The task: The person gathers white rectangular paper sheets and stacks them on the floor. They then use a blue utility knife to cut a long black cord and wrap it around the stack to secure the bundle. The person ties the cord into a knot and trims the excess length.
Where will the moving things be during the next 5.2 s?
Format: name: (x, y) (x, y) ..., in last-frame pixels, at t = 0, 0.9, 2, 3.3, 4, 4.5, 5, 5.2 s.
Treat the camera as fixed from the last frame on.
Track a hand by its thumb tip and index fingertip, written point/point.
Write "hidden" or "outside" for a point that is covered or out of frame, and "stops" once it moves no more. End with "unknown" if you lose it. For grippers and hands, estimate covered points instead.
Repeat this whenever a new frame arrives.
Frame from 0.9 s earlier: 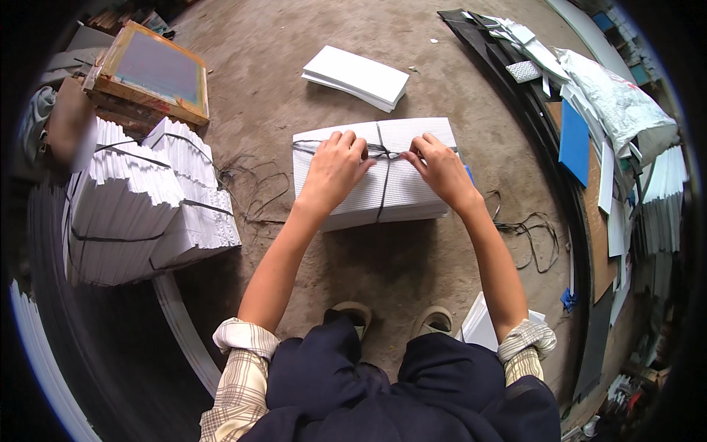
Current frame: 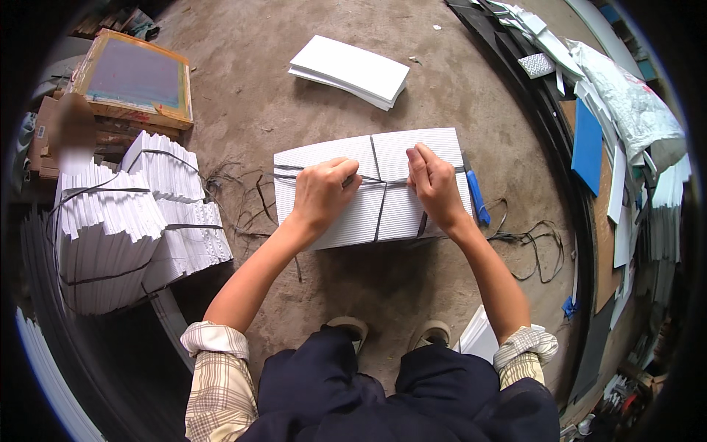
blue utility knife: (476, 196) (476, 196) (476, 196) (476, 196) (476, 196) (476, 196) (483, 189) (470, 178)
left hand: (357, 177)/(351, 175) (367, 170)/(374, 174) (377, 175)/(383, 179) (374, 174)/(369, 169) (351, 173)/(339, 178) (348, 178)/(337, 186) (385, 207)/(387, 226) (376, 200)/(374, 219)
right hand: (410, 155)/(411, 165) (401, 166)/(386, 141) (395, 184)/(408, 170) (557, 196)/(566, 190) (420, 144)/(418, 163) (444, 175)/(437, 190) (480, 201)/(480, 200) (469, 193)/(478, 180)

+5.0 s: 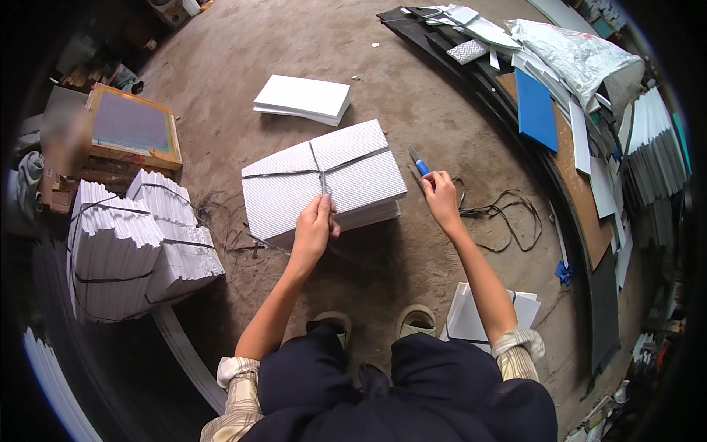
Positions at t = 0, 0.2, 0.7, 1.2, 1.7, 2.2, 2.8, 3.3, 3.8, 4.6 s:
large stack of white sheets: (324, 182) (324, 182) (324, 182) (324, 182) (324, 182) (324, 182) (324, 182) (324, 187) (283, 165) hidden
black binding cord: (321, 175) (321, 175) (319, 175) (321, 177) (320, 180) (320, 180) (320, 180) (320, 178) (275, 146) hidden
blue utility knife: (423, 169) (420, 168) (444, 157) (339, 216) (373, 196) (617, 171) (489, 233) stops
black cord offcuts: hidden hidden hidden hidden (323, 223) (526, 212) (463, 216) stops
left hand: (326, 195)/(333, 212) (319, 191)/(322, 209) (305, 208)/(309, 220) (306, 204)/(307, 220) (321, 219)/(326, 239) (497, 42)/(508, 68) (431, 223)/(438, 214) (285, 183)/(279, 175) (242, 184)/(218, 172) unknown
right hand: (425, 181)/(426, 181) (424, 182)/(430, 168) (447, 163)/(438, 160) (346, 228)/(348, 220) (384, 205)/(384, 200) (609, 171)/(596, 158) (492, 207)/(500, 196) (323, 188)/(318, 163) (301, 145)/(287, 136) unknown

